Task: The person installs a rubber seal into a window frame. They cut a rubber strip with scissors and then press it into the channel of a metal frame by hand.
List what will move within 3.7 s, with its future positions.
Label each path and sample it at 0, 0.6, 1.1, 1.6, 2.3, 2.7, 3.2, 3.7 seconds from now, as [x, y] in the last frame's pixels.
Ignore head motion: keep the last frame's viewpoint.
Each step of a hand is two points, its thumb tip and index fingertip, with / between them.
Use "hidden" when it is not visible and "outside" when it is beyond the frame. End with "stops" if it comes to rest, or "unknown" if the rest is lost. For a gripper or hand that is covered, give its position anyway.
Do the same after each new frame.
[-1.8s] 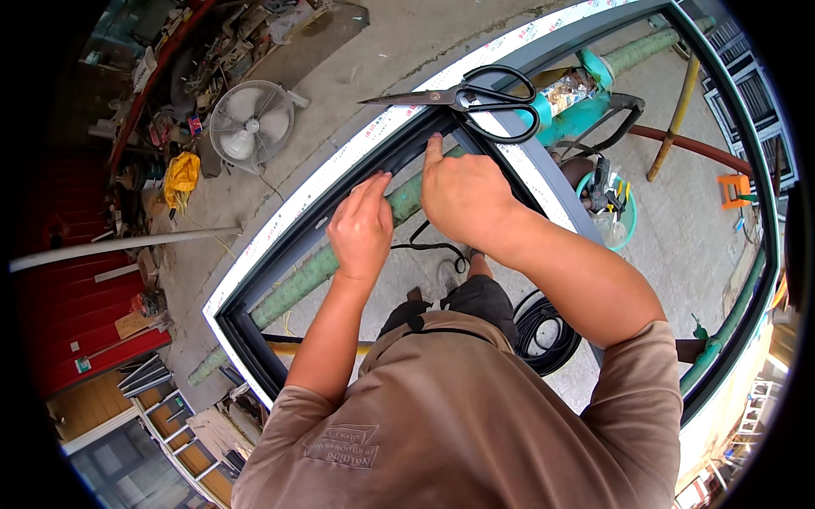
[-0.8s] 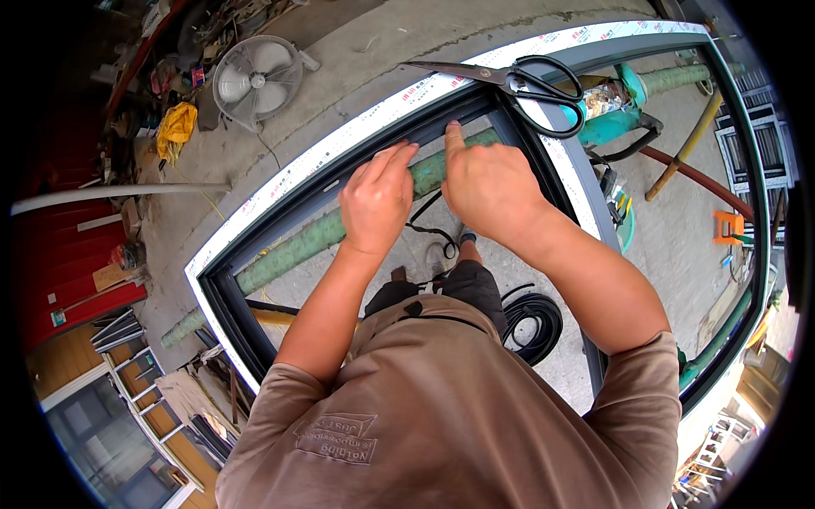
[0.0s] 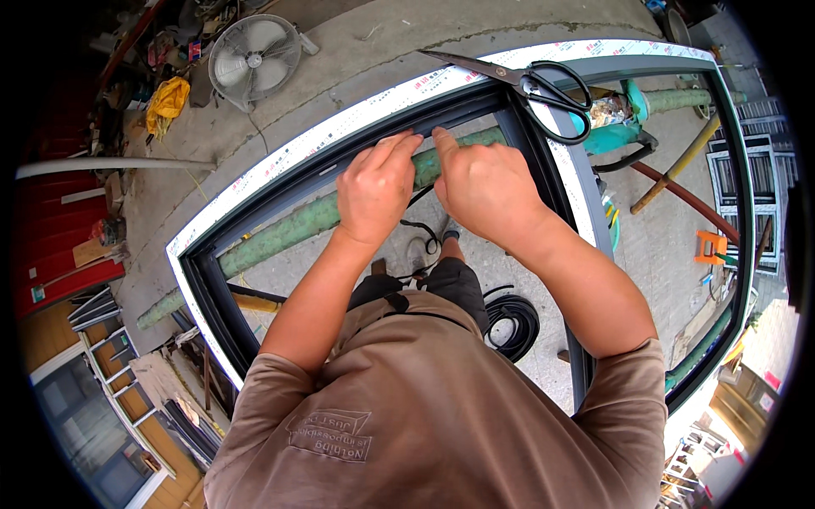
black rubber seal strip: [422, 193] [422, 147] [419, 148] [402, 175] [367, 226] [321, 197] stops
left hand: [402, 157]/[416, 138] [403, 161]/[416, 140] [403, 160]/[413, 141] [402, 200]/[403, 164] [342, 287]/[342, 270] [279, 228]/[282, 230] [274, 214]/[272, 208] [279, 215]/[267, 213]
right hand: [454, 176]/[449, 135] [457, 178]/[446, 134] [454, 178]/[436, 136] [457, 186]/[434, 132] [472, 179]/[442, 123] [463, 174]/[442, 128] [442, 178]/[421, 129] [448, 178]/[419, 136]

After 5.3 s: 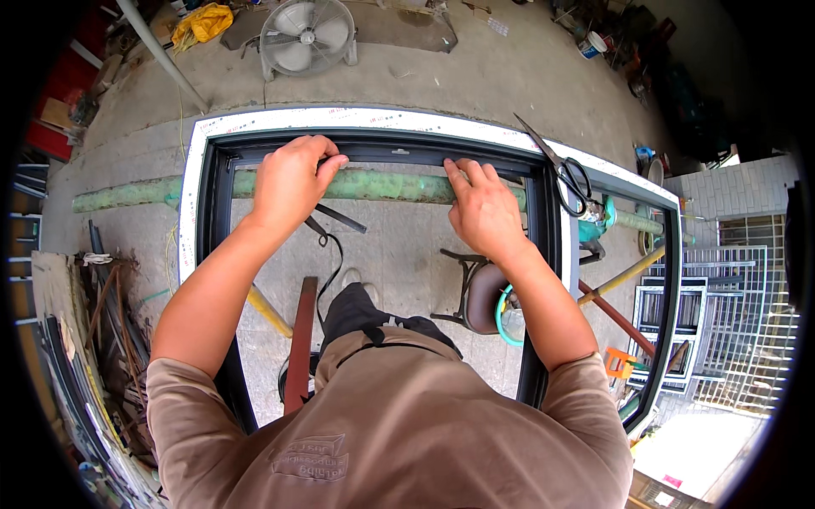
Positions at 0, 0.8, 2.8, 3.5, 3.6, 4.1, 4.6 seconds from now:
black rubber seal strip: [369, 160] [362, 160] [358, 159] [373, 159] [375, 158] [378, 159] [341, 160]
right hand: [464, 205]/[453, 164] [427, 199]/[423, 165] [386, 195]/[397, 160] [459, 205]/[469, 172] [472, 203]/[484, 173] [501, 200]/[512, 176] [365, 202]/[357, 162]

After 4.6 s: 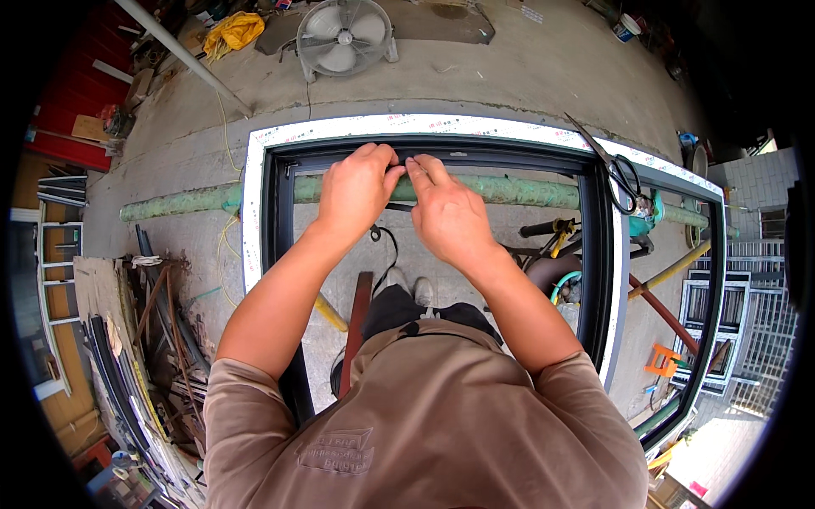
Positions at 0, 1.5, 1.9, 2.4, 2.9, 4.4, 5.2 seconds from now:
black rubber seal strip: [401, 163] [356, 182] [346, 167] [353, 169] [351, 204] [338, 217] [360, 197]
left hand: [398, 171]/[389, 164] [346, 220]/[338, 227] [316, 182]/[313, 179] [329, 187]/[322, 184] [334, 218]/[322, 186] [364, 316]/[381, 303] [354, 227]/[361, 237]
right hand: [426, 204]/[417, 165] [423, 202]/[414, 165] [415, 203]/[405, 164] stops

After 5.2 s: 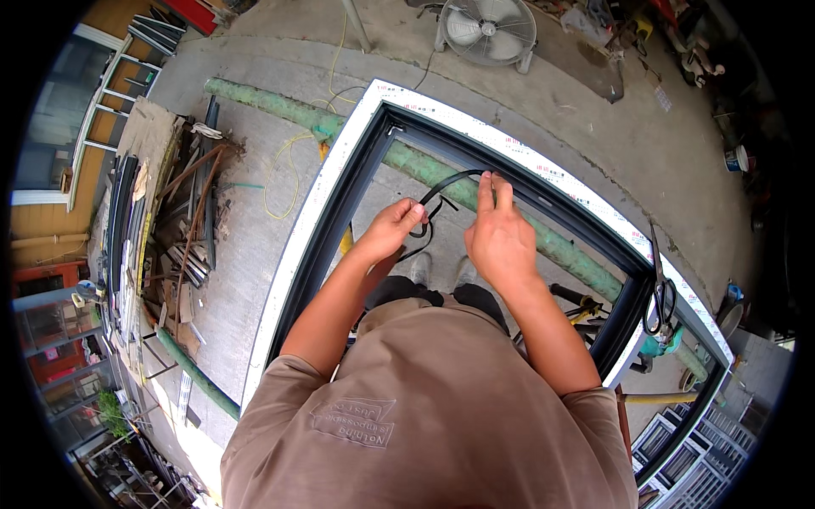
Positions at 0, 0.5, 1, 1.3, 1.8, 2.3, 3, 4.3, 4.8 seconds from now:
black rubber seal strip: [441, 186] [430, 154] [437, 153] [439, 154] [431, 149] [425, 148] [415, 142] [440, 155] [433, 152]
left hand: [421, 208]/[421, 219] [398, 154]/[396, 145] [404, 146]/[400, 141] [406, 150]/[402, 143] [406, 145]/[403, 141] [405, 147]/[401, 143] [404, 150]/[400, 149] [407, 145]/[403, 139] [407, 145]/[404, 140]
right hand: [482, 226]/[491, 180] [480, 226]/[492, 179] [465, 212]/[478, 172] [466, 208]/[476, 171] [452, 202]/[462, 165] [440, 193]/[447, 158] [421, 186]/[424, 158] [484, 220]/[495, 177] [463, 209]/[470, 172]

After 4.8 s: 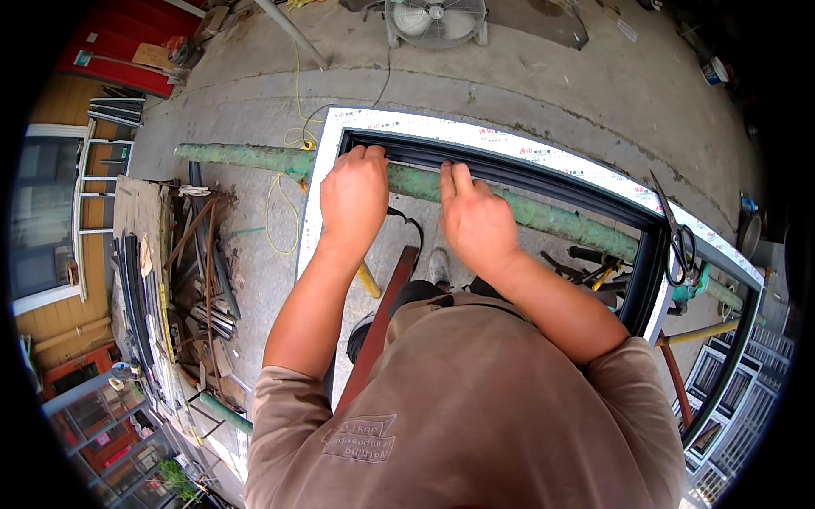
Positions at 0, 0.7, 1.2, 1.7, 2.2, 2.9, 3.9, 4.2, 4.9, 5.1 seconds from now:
black rubber seal strip: [410, 162] [390, 159] [382, 191] [375, 158] [372, 156] [371, 158] [370, 156] [368, 158] [395, 168] [395, 169]
left hand: [382, 163]/[378, 158] [383, 169]/[377, 157] [377, 223]/[369, 216] [348, 162]/[347, 166] [348, 159]/[350, 156] [349, 162]/[347, 157] [346, 157]/[344, 162] [346, 159]/[345, 161] [376, 179]/[371, 177] [380, 179]/[377, 176]
right hand: [457, 209]/[453, 170] [415, 197]/[411, 161] [417, 196]/[407, 157] [415, 196]/[404, 158] [410, 196]/[400, 161] [408, 197]/[398, 161] [406, 196]/[396, 161] [408, 197]/[396, 160] [483, 191]/[487, 156] [639, 193]/[648, 173]

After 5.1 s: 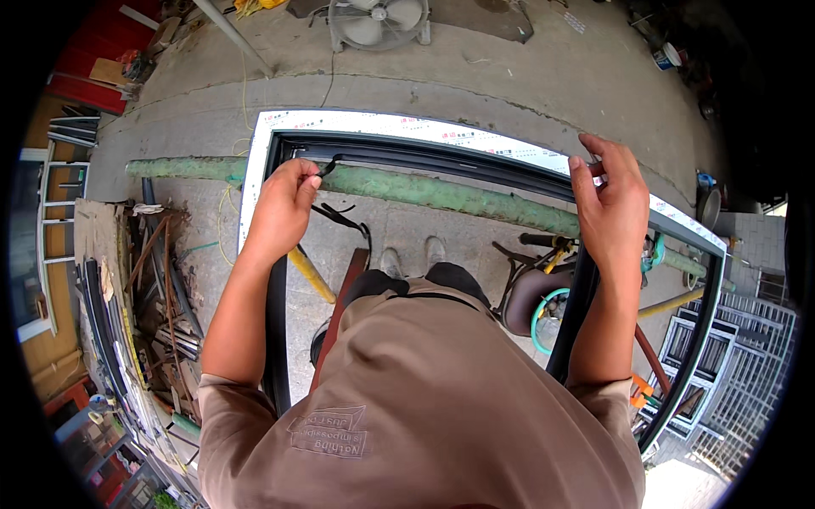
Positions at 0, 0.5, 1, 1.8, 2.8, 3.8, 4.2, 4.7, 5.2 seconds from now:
black-handled scissors: [622, 204] [625, 209] [631, 204] [435, 195] [429, 184] [431, 180] stops
black rubber seal strip: [329, 167] [338, 167] [345, 165] [346, 157] [347, 159] [349, 163] stops
left hand: [314, 178]/[312, 175] [324, 177]/[322, 172] [331, 174]/[328, 170] [341, 169]/[340, 162] [345, 174]/[351, 162] [343, 177]/[348, 166] [346, 178]/[352, 166] stops
right hand: [573, 167]/[582, 147] [633, 239]/[642, 224] [635, 241]/[643, 229] [448, 231]/[454, 218] [431, 207]/[442, 204] [433, 204]/[444, 199] [434, 202]/[445, 197] [435, 209]/[446, 203] [436, 209]/[455, 205]

